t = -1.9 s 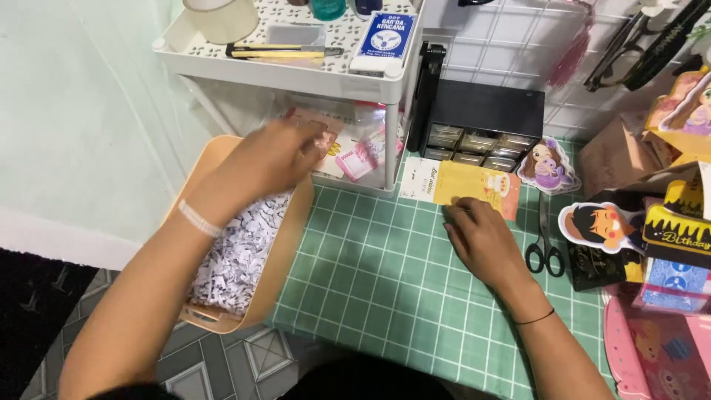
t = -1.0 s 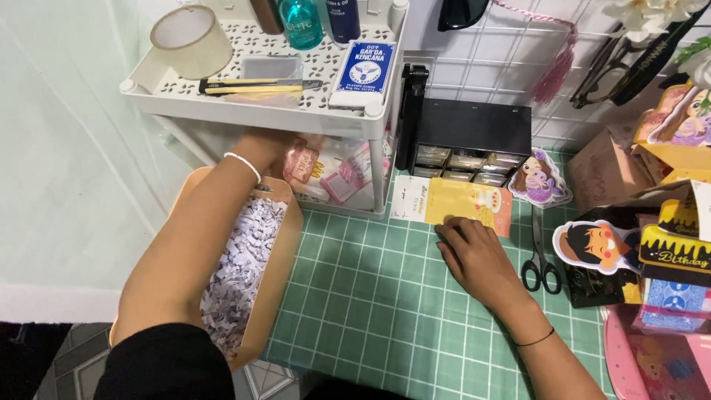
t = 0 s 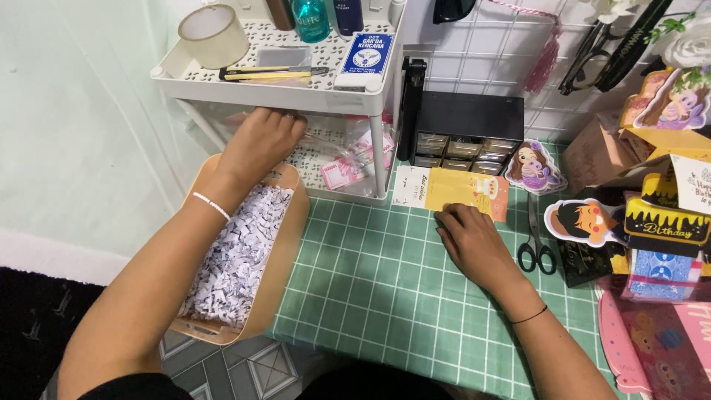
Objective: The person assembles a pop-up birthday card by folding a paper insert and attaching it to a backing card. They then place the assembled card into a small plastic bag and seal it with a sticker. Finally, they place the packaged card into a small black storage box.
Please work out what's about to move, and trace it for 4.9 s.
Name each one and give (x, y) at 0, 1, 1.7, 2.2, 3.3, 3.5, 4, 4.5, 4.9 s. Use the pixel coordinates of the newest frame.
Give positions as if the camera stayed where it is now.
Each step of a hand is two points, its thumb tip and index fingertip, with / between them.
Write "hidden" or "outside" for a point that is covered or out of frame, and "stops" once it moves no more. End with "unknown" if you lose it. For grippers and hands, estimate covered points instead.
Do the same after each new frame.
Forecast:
cake-shaped PULL birthday insert: (336, 158) (428, 218) (460, 191) (453, 188) (447, 191) (446, 208) (433, 231) (432, 238) (428, 241)
pink backing card in clear plastic sleeve: (306, 136) (424, 215) (456, 190) (453, 183) (442, 193) (442, 207) (428, 231) (424, 239) (419, 243)
left hand: (280, 134)/(288, 131) (440, 237)/(412, 226) (441, 226)/(435, 205) (430, 208)/(428, 199) (429, 202)/(425, 197) (430, 211)/(425, 209) (432, 213)/(426, 220) (437, 215)/(426, 222) (433, 220)/(423, 223)
right hand: (441, 232)/(439, 220) (504, 206)/(458, 198) (460, 205)/(475, 188) (448, 217)/(464, 193) (474, 217)/(471, 216) (472, 207)/(466, 197) (474, 209)/(481, 192) (467, 210)/(497, 181) (472, 208)/(495, 187)

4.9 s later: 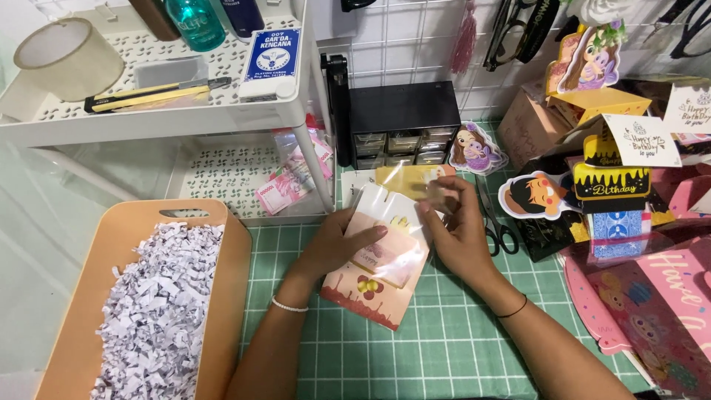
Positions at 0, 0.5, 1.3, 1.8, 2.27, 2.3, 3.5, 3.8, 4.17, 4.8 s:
cake-shaped PULL birthday insert: (389, 252) (386, 251) (391, 243) (406, 237) (399, 196) (399, 194) (402, 200) (403, 202) (408, 203) (412, 203)
pink backing card in clear plastic sleeve: (380, 257) (378, 253) (388, 244) (410, 235) (394, 182) (394, 180) (394, 188) (395, 189) stops
left hand: (389, 229)/(380, 232) (380, 226)/(374, 232) (387, 254)/(383, 234) (360, 244)/(378, 214) (341, 200)/(351, 199) (340, 201)/(351, 199) (341, 203)/(351, 210) (341, 201)/(352, 210) (343, 202)/(356, 209) (344, 205)/(354, 219)
right hand: (427, 206)/(445, 179) (413, 198)/(421, 187) (410, 168)/(411, 172) (461, 154)/(455, 160) (483, 159)/(468, 156) (484, 157)/(469, 153) (467, 191)/(449, 190) (463, 199)/(447, 196) stops

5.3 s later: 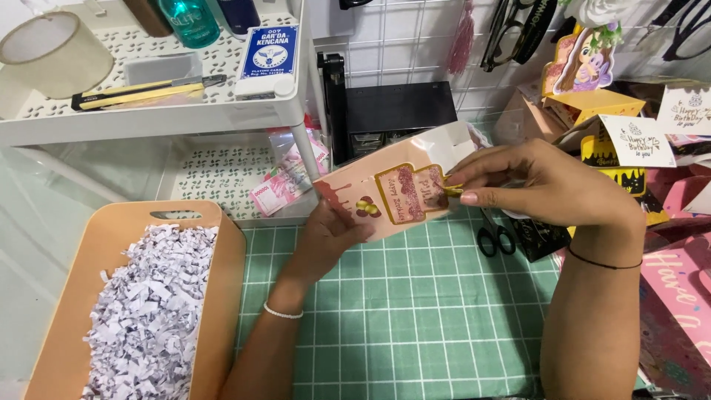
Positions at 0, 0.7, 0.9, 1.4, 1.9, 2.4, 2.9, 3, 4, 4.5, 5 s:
cake-shaped PULL birthday insert: (414, 192) (424, 195) (423, 194) (418, 193) (418, 188) (438, 177) (527, 165) (565, 171) (480, 206) (434, 200) (424, 198)
pink backing card in clear plastic sleeve: (398, 183) (403, 188) (402, 181) (405, 181) (405, 181) (404, 180) (401, 190) (398, 198) (402, 295) stops
left hand: (370, 224)/(360, 209) (371, 225)/(352, 218) (371, 224)/(361, 203) (369, 217)/(361, 200) (370, 221)/(361, 198) (369, 218)/(362, 191) (354, 218)/(351, 179) (346, 219)/(343, 170) (399, 228)/(404, 235) (401, 204)/(403, 200) (395, 204)/(394, 197)
right hand: (467, 199)/(446, 184) (474, 206)/(452, 200) (472, 202)/(448, 193) (473, 211)/(446, 193) (466, 216)/(431, 182) (475, 193)/(449, 167) (560, 145)/(559, 143) (602, 146)/(628, 124) (497, 174)/(487, 153) (439, 179)/(427, 167) (432, 158)/(426, 166)

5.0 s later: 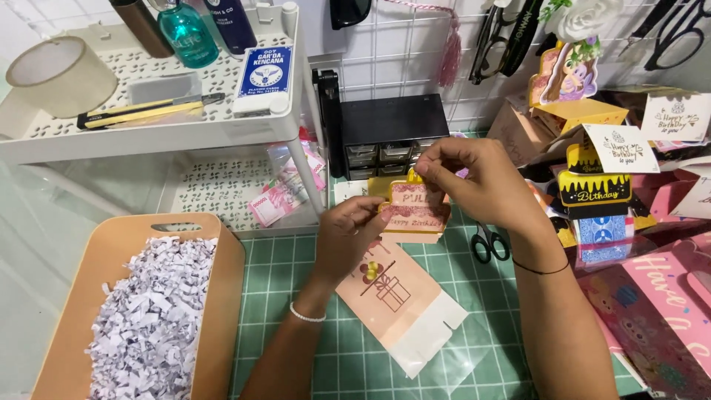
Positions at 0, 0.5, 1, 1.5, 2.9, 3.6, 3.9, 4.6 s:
cake-shaped PULL birthday insert: (416, 208) (408, 194) (384, 199) (380, 203) (378, 208) (385, 207) (381, 205) (378, 193)
left hand: (388, 214)/(387, 207) (384, 205)/(372, 183) (401, 223)/(381, 181) (358, 199)/(388, 195) (352, 189)/(388, 188) (363, 197)/(386, 188) (366, 200)/(384, 186) (368, 198)/(363, 175)
right hand: (421, 169)/(416, 177) (414, 170)/(409, 172) (379, 180)/(371, 174) (392, 247)/(375, 158) (428, 233)/(413, 180) (414, 194)/(401, 166) (385, 222)/(378, 196) (407, 217)/(399, 204)

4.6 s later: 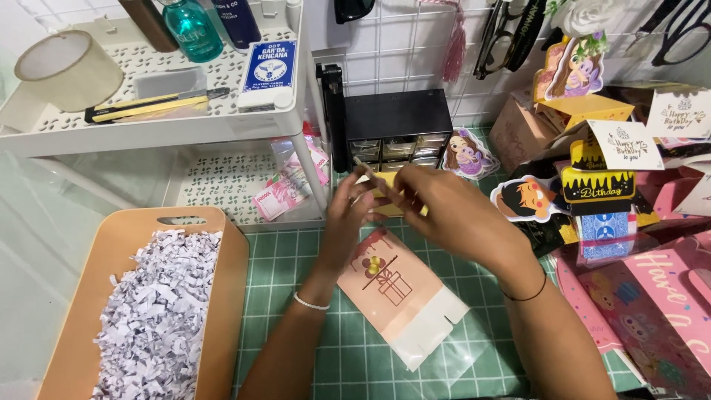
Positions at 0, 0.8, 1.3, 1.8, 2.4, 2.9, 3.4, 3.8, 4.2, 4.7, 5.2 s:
cake-shaped PULL birthday insert: (381, 188) (396, 166) (407, 174) (415, 178) (406, 165) (404, 162) (400, 167) (343, 202) (320, 218) (312, 209) (329, 208)
left hand: (371, 192)/(366, 169) (374, 190)/(373, 185) (379, 195)/(378, 192) (378, 197)/(385, 196) (375, 192)/(376, 192) (379, 195)/(378, 190) (357, 199)/(361, 192) (304, 237)/(306, 225) (283, 252)/(282, 239) (285, 255)/(277, 232) (292, 255)/(292, 233)
right hand: (409, 212)/(402, 199) (433, 170)/(425, 162) (434, 154)/(425, 145) (426, 145)/(417, 140) (432, 165)/(428, 135) (443, 160)/(430, 143) (425, 162)/(422, 145) (374, 202)/(368, 183) (354, 216)/(348, 189) (347, 211)/(345, 179) (364, 205)/(364, 173)

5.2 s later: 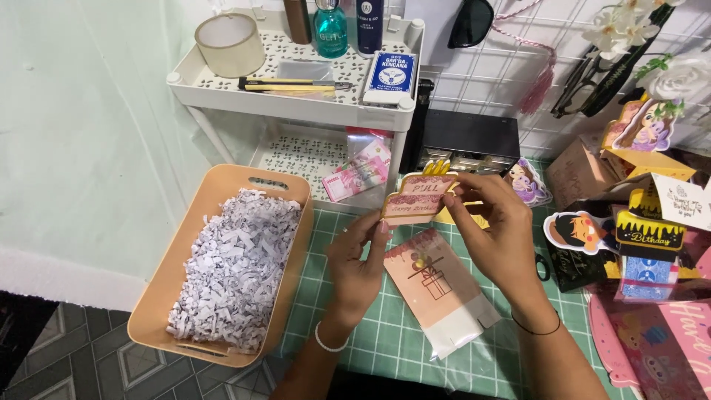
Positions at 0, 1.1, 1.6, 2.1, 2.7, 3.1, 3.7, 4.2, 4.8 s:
cake-shaped PULL birthday insert: (420, 196) (420, 197) (420, 202) (416, 204) (386, 194) (303, 76) (279, 62) (280, 62) (278, 55)
left hand: (382, 226)/(385, 209) (382, 230)/(388, 215) (374, 228)/(384, 217) (367, 230)/(377, 220) (349, 233)/(359, 222) (350, 245)/(360, 219) (376, 254)/(378, 231) (375, 255)/(376, 232) (344, 210)/(346, 197)
right hand: (448, 199)/(454, 174) (453, 207)/(467, 185) (455, 213)/(460, 194) (444, 217)/(448, 205) (412, 185)/(399, 179) (338, 80)/(331, 74) (314, 62)/(302, 39) (315, 58)/(305, 24) (336, 51)/(312, 27)

